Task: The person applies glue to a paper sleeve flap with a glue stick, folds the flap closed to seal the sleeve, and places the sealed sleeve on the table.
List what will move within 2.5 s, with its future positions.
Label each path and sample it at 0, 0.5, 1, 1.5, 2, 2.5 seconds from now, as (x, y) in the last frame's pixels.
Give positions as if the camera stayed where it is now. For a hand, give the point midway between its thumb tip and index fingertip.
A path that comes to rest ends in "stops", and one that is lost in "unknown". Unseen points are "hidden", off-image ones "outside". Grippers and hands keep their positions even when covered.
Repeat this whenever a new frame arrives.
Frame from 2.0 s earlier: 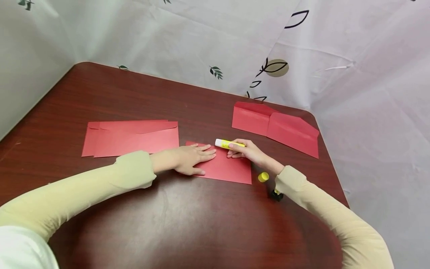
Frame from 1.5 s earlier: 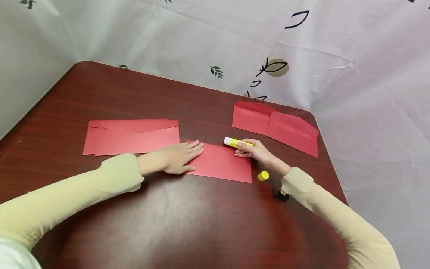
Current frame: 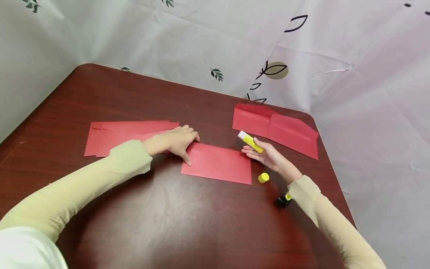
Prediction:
yellow glue stick: (251, 142) (255, 147) (266, 148) (270, 159) (274, 166) (276, 165)
red paper envelope: (218, 164) (212, 152) (185, 136) (146, 137) stops
left hand: (191, 154) (185, 145) (155, 124) (113, 123) (109, 127) (160, 116)
right hand: (248, 141) (253, 146) (265, 148) (269, 162) (273, 168) (276, 169)

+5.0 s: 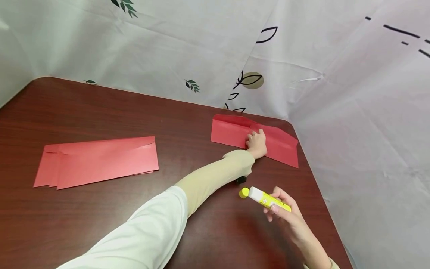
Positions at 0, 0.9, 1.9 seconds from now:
red paper envelope: (277, 146) (275, 144) (274, 135)
left hand: (263, 143) (258, 136) (257, 125)

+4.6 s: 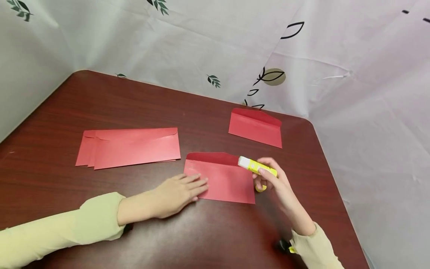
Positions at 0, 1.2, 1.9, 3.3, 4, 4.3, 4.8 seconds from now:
yellow glue stick: (258, 167) (198, 152) (191, 146) (218, 150) (243, 155) (252, 157) (258, 157)
right hand: (257, 168) (192, 152) (184, 147) (213, 151) (238, 155) (247, 156) (254, 157)

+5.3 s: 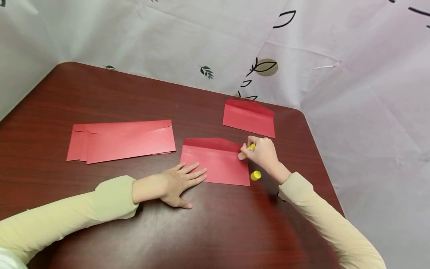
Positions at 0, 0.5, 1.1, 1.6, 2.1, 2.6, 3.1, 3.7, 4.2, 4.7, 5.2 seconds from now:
yellow glue stick: (251, 148) (235, 145) (224, 142) (218, 141) (197, 140) (190, 139) (193, 140) (218, 125) (232, 128) (230, 135) (228, 141)
right hand: (246, 147) (231, 145) (219, 142) (213, 142) (191, 139) (184, 139) (186, 137) (215, 124) (230, 127) (228, 134) (225, 141)

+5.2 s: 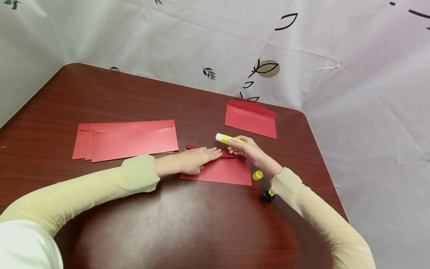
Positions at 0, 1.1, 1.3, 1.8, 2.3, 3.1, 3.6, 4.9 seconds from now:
yellow glue stick: (230, 140) (225, 146) (224, 147) (223, 147) (223, 146) (240, 148) (238, 148) (238, 135)
left hand: (209, 161) (213, 169) (212, 169) (211, 169) (200, 167) (192, 166) (194, 164) (193, 159)
right hand: (227, 141) (222, 146) (220, 147) (218, 148) (219, 146) (236, 147) (234, 147) (235, 134)

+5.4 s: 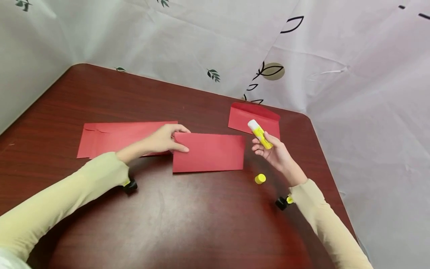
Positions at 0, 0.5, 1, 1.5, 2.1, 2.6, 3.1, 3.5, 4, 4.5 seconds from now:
yellow glue stick: (260, 134) (265, 141) (265, 154) (264, 157) (261, 162) (268, 169) (267, 172) (266, 179) (263, 178) (261, 180)
red paper envelope: (209, 152) (162, 127) (139, 135) (136, 138) (140, 136) stops
red paper envelope: (255, 120) (255, 120) (255, 120) (255, 120) (255, 120) (255, 120) (256, 121) (256, 121) (256, 125) (246, 113)
left hand: (186, 143) (127, 109) (101, 117) (95, 120) (174, 109) (224, 110) (236, 114) (235, 117) (232, 118) (222, 115)
right hand: (259, 134) (265, 142) (264, 157) (263, 159) (258, 164) (263, 173) (262, 176) (260, 182) (257, 182) (255, 184)

